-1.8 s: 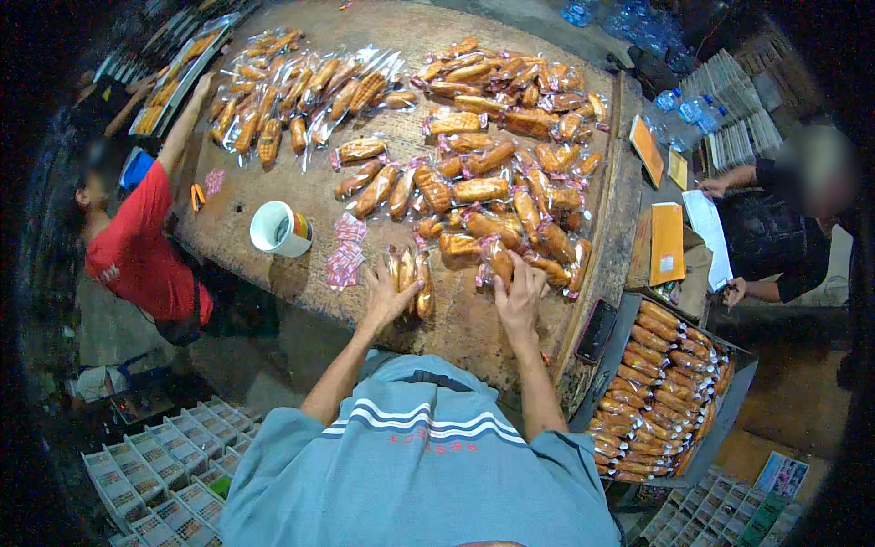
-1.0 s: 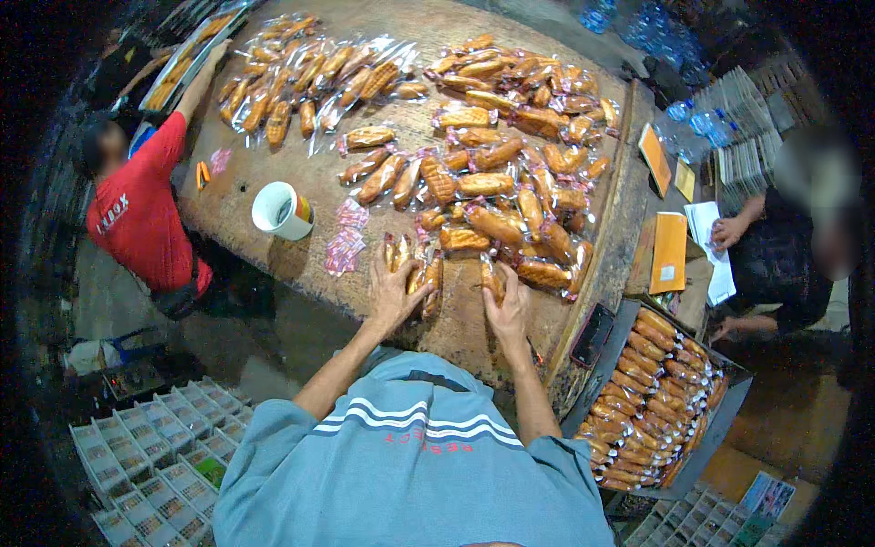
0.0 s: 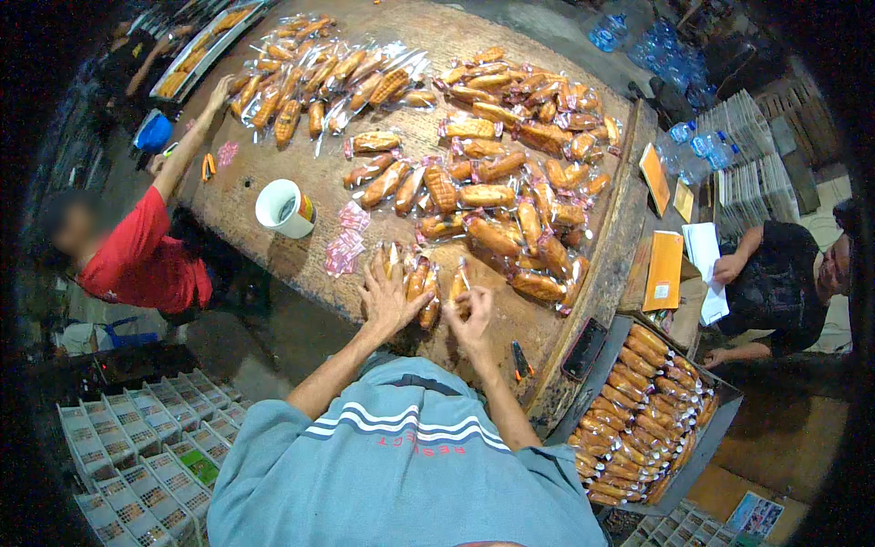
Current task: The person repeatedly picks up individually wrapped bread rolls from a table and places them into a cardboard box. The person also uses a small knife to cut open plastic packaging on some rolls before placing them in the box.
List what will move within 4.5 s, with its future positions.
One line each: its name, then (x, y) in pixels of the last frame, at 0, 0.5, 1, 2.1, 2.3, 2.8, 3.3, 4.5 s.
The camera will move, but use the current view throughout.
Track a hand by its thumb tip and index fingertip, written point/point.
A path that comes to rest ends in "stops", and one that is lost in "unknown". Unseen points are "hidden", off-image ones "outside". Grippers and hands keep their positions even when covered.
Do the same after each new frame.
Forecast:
bunch of wrapped bread rolls: (406, 282) (409, 279) (418, 287) (618, 352) (689, 413) stops
wrapped bread roll: (459, 290) (450, 294) (436, 297) (614, 367) (684, 418) hidden hidden hidden
left hand: (431, 296)/(396, 249) (442, 305)/(412, 249) (417, 285)/(376, 251) (578, 364)/(625, 291) (670, 410)/(722, 393) (686, 401)/(706, 396) (678, 419)/(699, 422) (679, 403)/(689, 416)
right hand: (443, 306)/(459, 296) (482, 248)/(492, 221) (446, 302)/(479, 282) (573, 379)/(638, 391) (656, 423)/(691, 445) (666, 439)/(682, 442) (669, 437)/(687, 448) (661, 400)/(678, 421)

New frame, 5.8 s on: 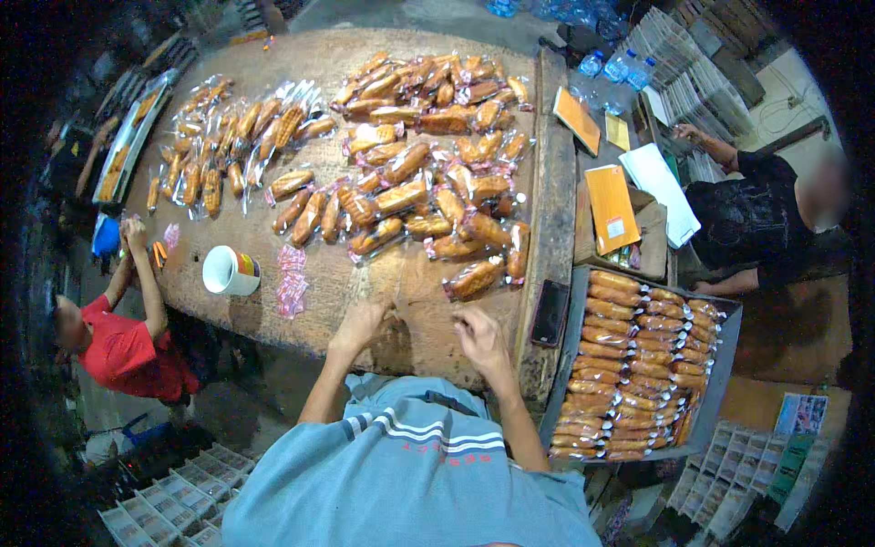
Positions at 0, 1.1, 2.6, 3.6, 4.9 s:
wrapped bread roll: (474, 278) (370, 305) (377, 287) (350, 285) (353, 275)
wrapped bread roll: (458, 248) (402, 298) (384, 292) (359, 287) (371, 278)
wrapped bread roll: hidden hidden (407, 253) (388, 283) (388, 283)
wrapped bread roll: hidden hidden hidden (395, 202) (418, 272)
left hand: (389, 322)/(388, 310) (373, 295)/(365, 284) (396, 282)/(357, 259) (377, 305)/(369, 276) (324, 183)/(317, 165)
right hand: (463, 324)/(458, 309) (404, 283)/(410, 271) (411, 240)/(419, 216) (416, 220)/(409, 190) (434, 280)/(438, 274)

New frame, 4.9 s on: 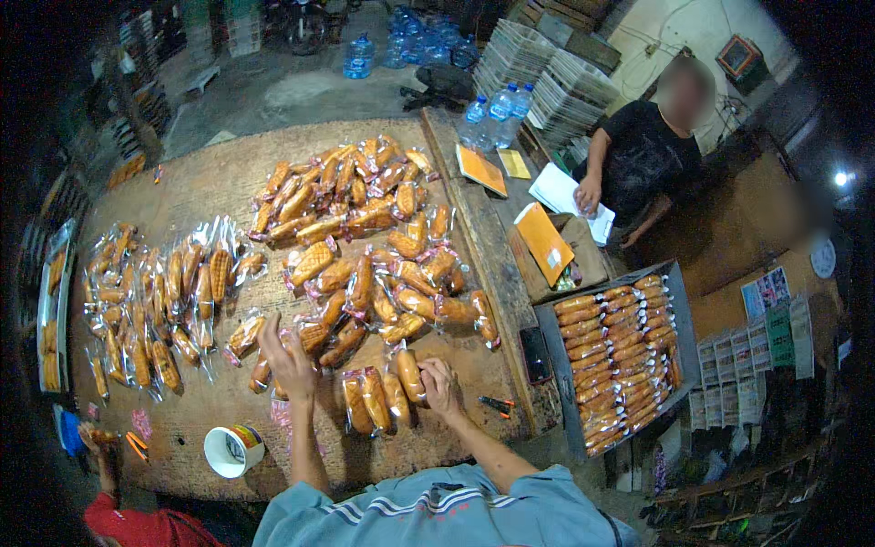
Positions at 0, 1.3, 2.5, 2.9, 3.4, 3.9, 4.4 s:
wrapped bread roll: (355, 402) (355, 402) (355, 402) (355, 402) (355, 402) (359, 388) (374, 387)
wrapped bread roll: (375, 399) (375, 399) (375, 399) (375, 399) (375, 399) (378, 387) (384, 376)
wrapped bread roll: (395, 394) (395, 394) (395, 394) (395, 394) (395, 394) (396, 382) (404, 364)
left hand: (294, 331)/(276, 313) (276, 212)/(265, 190) (449, 421)/(450, 403) (420, 439)/(423, 411) (357, 419)/(331, 395) (372, 404)/(348, 389) (366, 397)/(358, 376)
right hand: (424, 373)/(422, 366) (402, 379)/(409, 367) (488, 473)/(484, 471) (473, 483)/(472, 474) (445, 445)/(447, 441) (380, 420)/(385, 399) (377, 421)/(390, 377)

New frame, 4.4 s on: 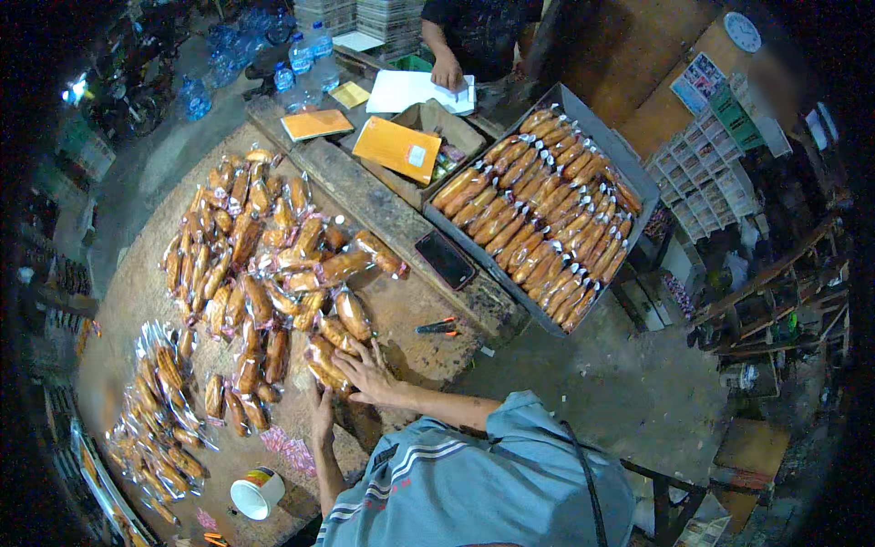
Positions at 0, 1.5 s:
wrapped bread roll: (323, 375) (300, 358)
wrapped bread roll: (330, 358) (308, 345)
wrapped bread roll: (339, 338) (308, 317)
left hand: (330, 385)/(317, 370) (180, 280)/(165, 276)
right hand: (352, 400)/(336, 357) (235, 205)/(234, 192)

